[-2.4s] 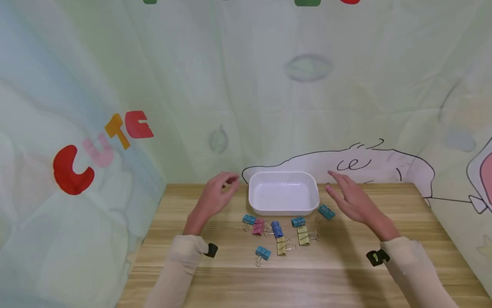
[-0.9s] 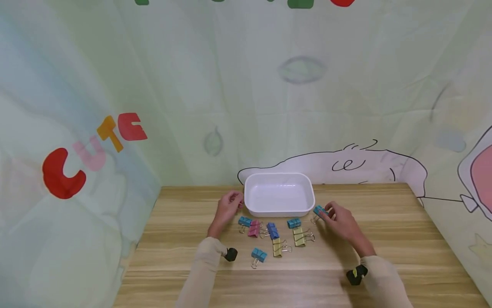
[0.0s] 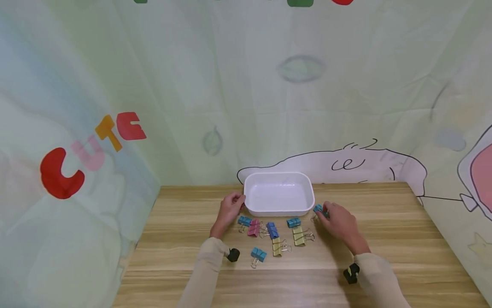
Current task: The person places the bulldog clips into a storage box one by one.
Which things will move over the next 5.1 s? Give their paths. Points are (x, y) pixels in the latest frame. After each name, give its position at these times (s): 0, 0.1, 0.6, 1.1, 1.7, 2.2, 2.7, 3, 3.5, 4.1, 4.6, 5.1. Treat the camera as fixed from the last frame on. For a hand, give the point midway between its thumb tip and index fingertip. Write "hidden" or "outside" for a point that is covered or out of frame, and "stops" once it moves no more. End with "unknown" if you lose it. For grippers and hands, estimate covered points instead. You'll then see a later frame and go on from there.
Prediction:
teal bulldog clip: (320, 210) (319, 210) (321, 213) (324, 202) (307, 188) (295, 204) stops
yellow bulldog clip: (298, 236) (298, 236) (298, 236) (298, 236) (298, 236) (298, 236) (298, 236) (298, 236) (298, 236) (299, 237) (301, 240) (311, 237)
right hand: (310, 212) (310, 212) (317, 208) (320, 198) (302, 183) (297, 181) (302, 195) (301, 207) (299, 229) (298, 232) (300, 234) (306, 231)

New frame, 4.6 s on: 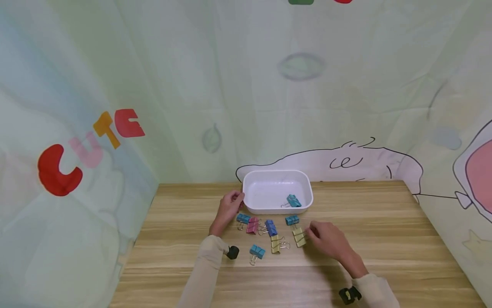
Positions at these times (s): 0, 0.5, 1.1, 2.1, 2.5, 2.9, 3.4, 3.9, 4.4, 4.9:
yellow bulldog clip: (299, 237) (310, 235) (306, 221) (276, 195) (274, 192) (279, 196) stops
right hand: (299, 231) (305, 228) (300, 213) (270, 188) (266, 185) (268, 184) (276, 193) (285, 211) (288, 220) (285, 222)

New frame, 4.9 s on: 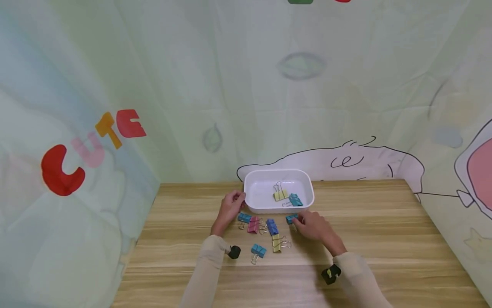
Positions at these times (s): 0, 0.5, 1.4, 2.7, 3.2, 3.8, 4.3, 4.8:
teal bulldog clip: (291, 219) (289, 221) (294, 220) (268, 195) (278, 205) stops
right hand: (285, 222) (287, 221) (287, 215) (262, 189) (262, 184) (268, 192) (275, 212) (273, 232)

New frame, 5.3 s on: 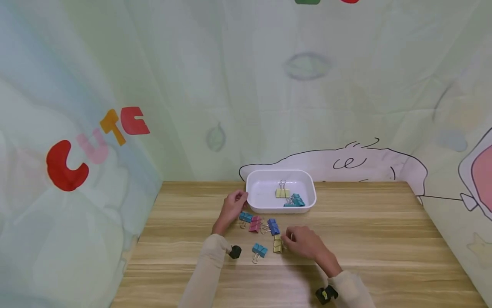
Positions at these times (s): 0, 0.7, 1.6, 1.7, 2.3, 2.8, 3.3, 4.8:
yellow bulldog clip: (278, 244) (282, 242) (279, 208) (279, 204) (274, 194) (269, 200) stops
right hand: (274, 239) (275, 235) (272, 203) (272, 200) (267, 189) (265, 184) (263, 201) (264, 223)

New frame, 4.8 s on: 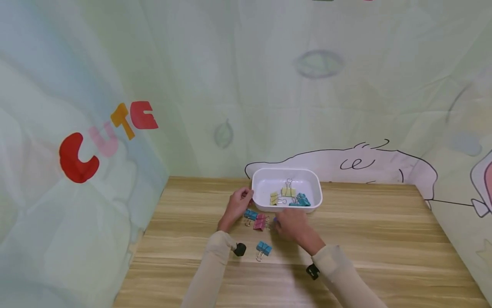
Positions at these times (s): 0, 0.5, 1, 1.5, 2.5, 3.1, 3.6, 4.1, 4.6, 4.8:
dark blue bulldog clip: (277, 223) (281, 223) (288, 213) (300, 190) (309, 172) (305, 184) stops
right hand: (269, 222) (277, 219) (284, 207) (293, 186) (302, 168) (303, 164) (299, 173) (281, 197) (267, 218) (261, 221)

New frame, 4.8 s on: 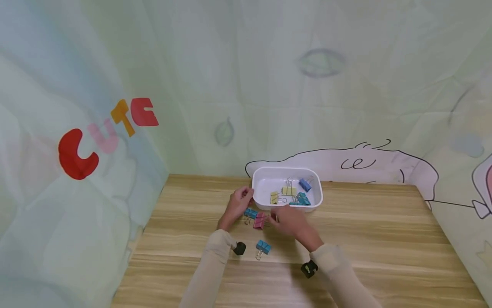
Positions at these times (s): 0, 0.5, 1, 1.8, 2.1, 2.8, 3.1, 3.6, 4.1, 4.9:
pink bulldog clip: (260, 221) (259, 221) (261, 230) (263, 216) (268, 201) (267, 188) (265, 199) stops
right hand: (261, 219) (258, 220) (258, 224) (257, 208) (260, 196) (259, 181) (258, 177) (259, 191) (260, 211) (251, 253)

